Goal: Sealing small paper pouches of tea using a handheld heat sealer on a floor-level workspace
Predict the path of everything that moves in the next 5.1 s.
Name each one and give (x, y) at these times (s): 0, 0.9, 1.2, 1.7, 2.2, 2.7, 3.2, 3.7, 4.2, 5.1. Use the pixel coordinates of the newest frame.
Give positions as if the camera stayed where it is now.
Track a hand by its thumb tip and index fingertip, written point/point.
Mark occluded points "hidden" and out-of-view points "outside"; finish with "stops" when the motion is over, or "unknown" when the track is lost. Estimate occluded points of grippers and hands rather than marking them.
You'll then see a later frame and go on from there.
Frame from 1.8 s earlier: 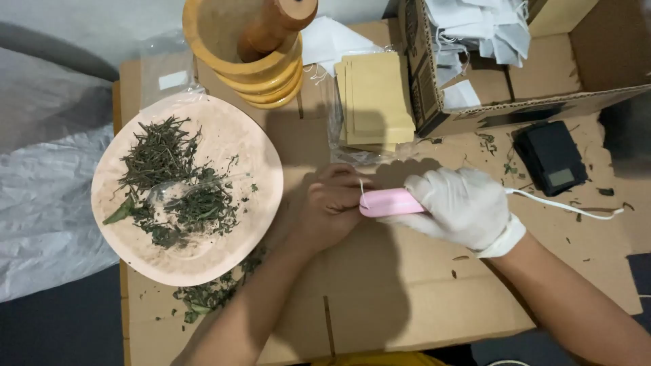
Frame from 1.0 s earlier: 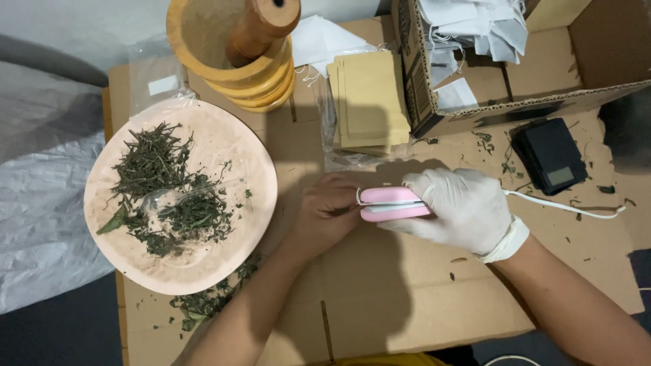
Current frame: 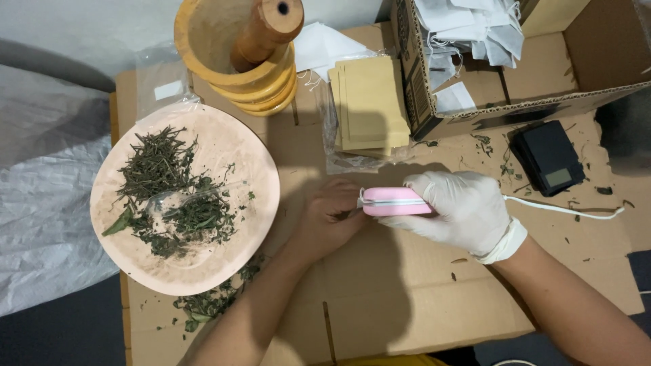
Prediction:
pink heat sealer: (402, 201) (400, 201) (397, 206) (394, 213) (395, 214) (406, 204) (412, 211) (389, 224) (389, 229) (389, 229)
white tea bag with string: (362, 202) (363, 201) (361, 205) (359, 213) (358, 212) (364, 204) (379, 204) (304, 167) (295, 174) (300, 178)
kraft paper pouch: (371, 100) (371, 100) (371, 100) (371, 100) (371, 100) (371, 100) (371, 100) (371, 100) (371, 100) (360, 84)
left hand: (380, 197)/(369, 222) (380, 203)/(362, 224) (380, 206)/(366, 221) (375, 214)/(375, 223) (375, 212)/(380, 210) (378, 209)/(380, 205) (368, 205)/(375, 200) (294, 169)/(300, 184) (289, 173)/(284, 169) (290, 177)/(289, 192)
right hand: (383, 214)/(408, 193) (382, 213)/(407, 190) (386, 220)/(405, 200) (387, 223)/(406, 205) (384, 228)/(404, 206) (388, 215)/(415, 199) (391, 237)/(401, 193) (362, 246)/(374, 188) (367, 145)/(365, 126) (375, 119)/(379, 97)

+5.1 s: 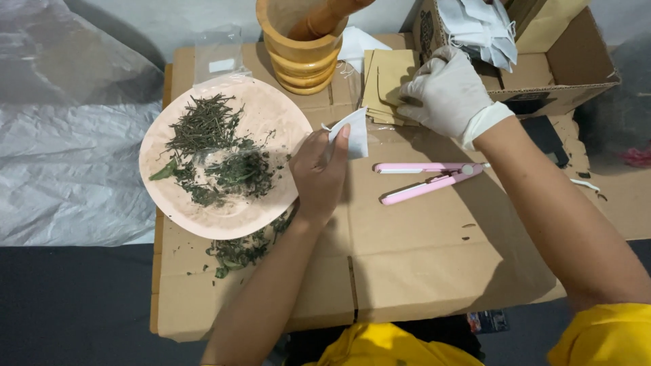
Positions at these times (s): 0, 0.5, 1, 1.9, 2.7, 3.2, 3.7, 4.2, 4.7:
kraft paper pouch: (393, 79) (398, 67) (395, 60) (384, 57) (381, 65) stops
left hand: (344, 133)/(340, 148) (345, 133)/(342, 141) (342, 132)/(337, 149) (344, 136)/(339, 124) (343, 137)/(339, 136) (344, 136)/(339, 124) (344, 136)/(339, 124) (345, 136)/(342, 126) (346, 136)/(343, 134)
right hand: (403, 109)/(406, 92) (414, 93)/(412, 87) (412, 75)/(421, 84) (398, 71)/(406, 74) (389, 79)/(405, 76) (404, 72)/(414, 67) (407, 70)/(419, 67) (403, 70)/(415, 66) (390, 94)/(409, 85)

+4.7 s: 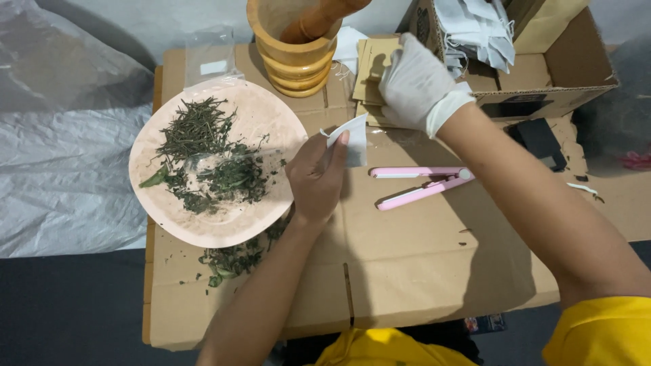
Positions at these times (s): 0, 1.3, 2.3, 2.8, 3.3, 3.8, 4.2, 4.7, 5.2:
white tea bag with string: (351, 139) (353, 143) (392, 168) (467, 115) (444, 125) (425, 150) (426, 154) (426, 163) (437, 161)
kraft paper pouch: (378, 63) (384, 62) (384, 152) (377, 158) (396, 172) (405, 176) (415, 169) (415, 180) (411, 181)
left hand: (343, 139)/(340, 137) (350, 148)/(346, 132) (387, 179)/(390, 165) (383, 173)/(385, 155) (383, 179)/(368, 137) (398, 184)/(390, 150) (400, 186)/(398, 161) (405, 191)/(407, 176) (407, 200)/(416, 183)
right hand: (388, 94)/(408, 85) (393, 59)/(405, 44) (400, 178)/(415, 155) (482, 118)/(499, 92) (465, 144)/(443, 130) (425, 176)/(427, 169) (413, 177)/(433, 171) (418, 194)/(430, 166) (435, 172)/(433, 153)

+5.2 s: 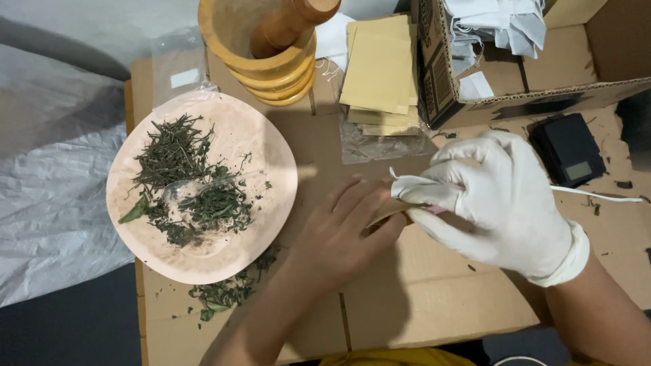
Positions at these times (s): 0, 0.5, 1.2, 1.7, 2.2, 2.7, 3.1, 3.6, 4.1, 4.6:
white tea bag with string: (419, 190) (428, 196) (420, 201) (426, 192) (427, 184) (443, 166) (419, 173) (402, 182) (418, 184) (423, 190)
kraft paper pouch: (391, 211) (398, 222) (395, 218) (381, 203) (395, 209) (387, 198) (370, 195) (369, 194) (379, 196) (382, 189)
left hand: (389, 228)/(398, 212) (409, 228)/(410, 226) (415, 222)/(376, 188) (408, 205)/(421, 196) (411, 223)/(386, 225) (398, 213)/(383, 194) (394, 207)/(360, 192) (397, 206)/(363, 188) (395, 202)/(378, 194) (386, 200)/(383, 189)
right hand: (417, 202)/(413, 183) (433, 213)/(419, 190) (416, 222)/(409, 204) (425, 209)/(428, 191) (425, 206)/(429, 197) (446, 193)/(459, 167) (439, 200)/(436, 172) (419, 217)/(415, 192) (436, 209)/(447, 114) (420, 221)/(411, 190)

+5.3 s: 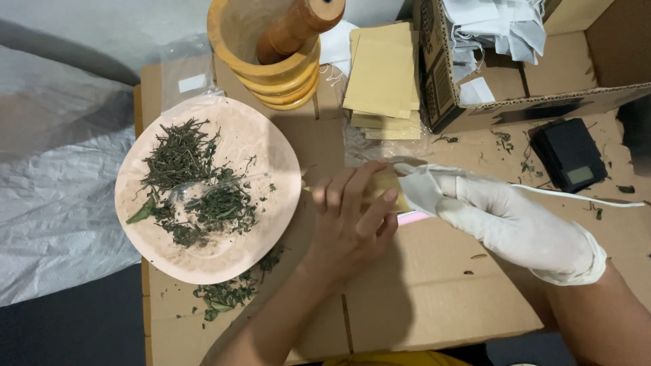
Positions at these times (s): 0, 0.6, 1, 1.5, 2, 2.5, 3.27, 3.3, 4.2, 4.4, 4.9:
white tea bag with string: (420, 189) (410, 203) (411, 199) (374, 240) (372, 241) hidden hidden hidden hidden hidden hidden
kraft paper pouch: (378, 189) (377, 200) (365, 194) (342, 184) (339, 191) (345, 200) (328, 195) (328, 195) (328, 194) (335, 195) (334, 193)
left hand: (388, 204)/(393, 187) (395, 214)/(408, 200) (378, 202)/(412, 211) (320, 180)/(308, 125) (288, 167)/(305, 121) (337, 182)/(330, 141) (299, 169)/(304, 135) (297, 168)/(303, 135) (307, 172)/(305, 135) (315, 174)/(313, 137) (305, 167)/(311, 149)
right hand: (447, 212)/(410, 198) (427, 210)/(397, 189) (411, 270)/(368, 209) (357, 271)/(350, 210) (350, 264)/(345, 198) (357, 248)/(349, 194) (364, 246)/(360, 223) (366, 245)/(361, 224) (361, 244)/(356, 210) (356, 238)/(355, 198) (363, 248)/(361, 220)

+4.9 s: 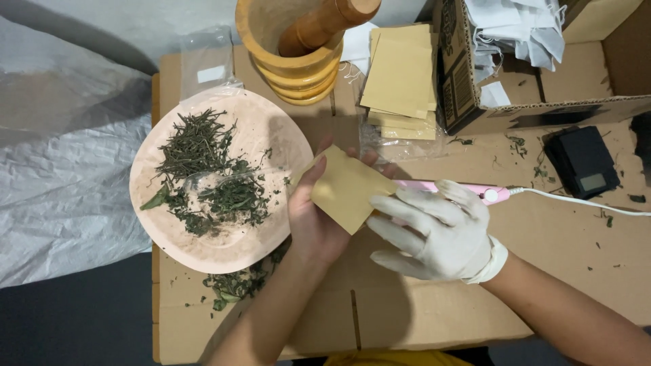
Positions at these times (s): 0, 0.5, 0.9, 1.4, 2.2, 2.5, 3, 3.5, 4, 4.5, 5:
pink heat sealer: (470, 191) (470, 191) (470, 191) (470, 191) (470, 191) (470, 191) (470, 191) (470, 191) (458, 227) (447, 260) (441, 222)
kraft paper pouch: (349, 188) (348, 188) (349, 188) (391, 176) (390, 212) (391, 225) (384, 234) (379, 235) (396, 237) (355, 230) (360, 223)
left hand: (322, 160)/(329, 143) (323, 161)/(331, 139) (324, 162)/(333, 140) (322, 173)/(319, 143) (376, 185)/(379, 187) (368, 185)/(376, 174) (368, 188)/(366, 180) (380, 219)/(385, 193) (381, 212)/(382, 195) (333, 196)/(334, 198) (336, 189)/(338, 191)
right hand: (373, 244)/(374, 216) (374, 239)/(379, 198) (375, 231)/(385, 198) (424, 181)/(430, 179) (416, 186)/(419, 171) (422, 189)/(411, 173) (432, 193)/(414, 187) (404, 202)/(403, 196) (400, 207)/(409, 201) (407, 241)/(414, 180) (419, 222)/(420, 175)

